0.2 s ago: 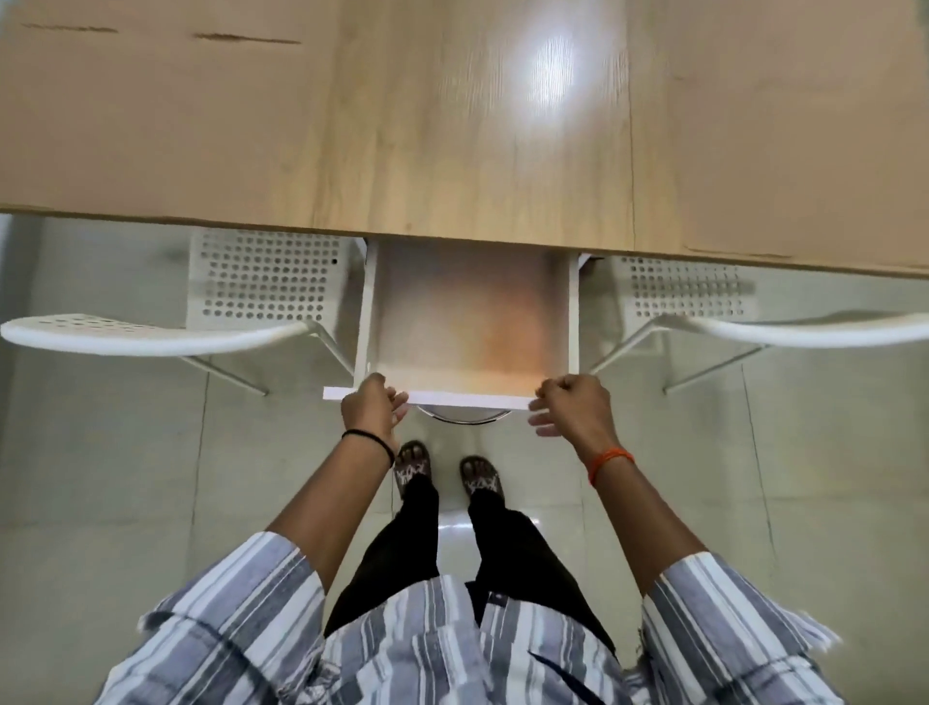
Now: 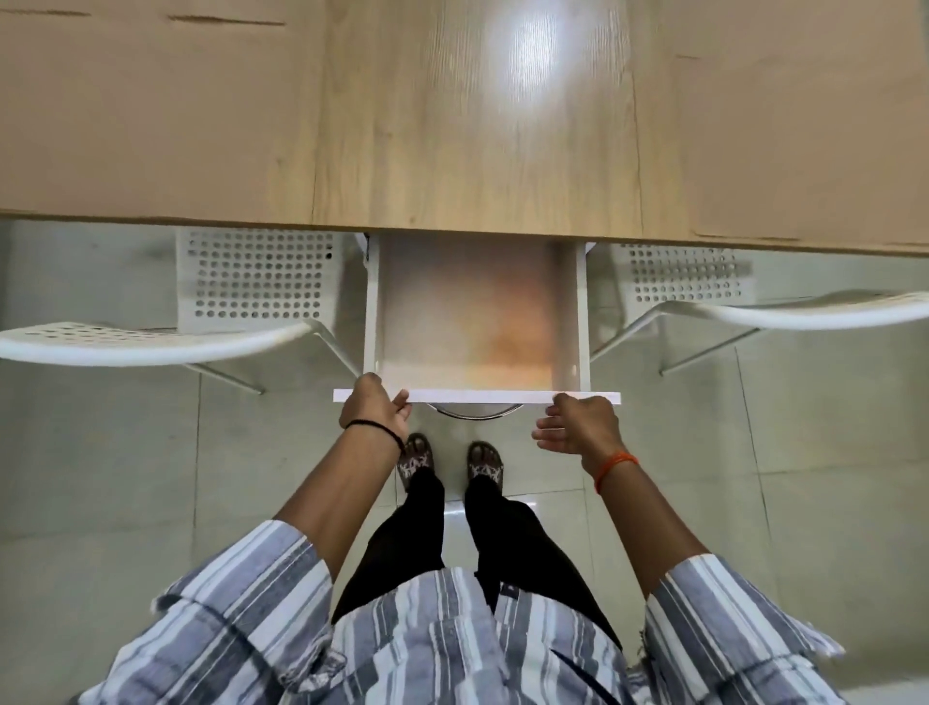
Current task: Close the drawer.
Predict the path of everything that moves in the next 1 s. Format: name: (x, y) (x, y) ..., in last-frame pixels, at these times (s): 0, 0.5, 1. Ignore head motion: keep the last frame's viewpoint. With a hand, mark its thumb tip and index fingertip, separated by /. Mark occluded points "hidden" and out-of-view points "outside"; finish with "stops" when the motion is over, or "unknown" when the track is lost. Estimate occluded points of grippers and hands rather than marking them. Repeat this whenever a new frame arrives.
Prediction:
white drawer with metal handle: (476, 329) (477, 306) (478, 245)
left hand: (378, 384)/(377, 382) (378, 361)/(383, 351) (375, 235)/(383, 236)
right hand: (556, 405)/(547, 417) (554, 365)/(554, 363) (579, 225)/(570, 240)

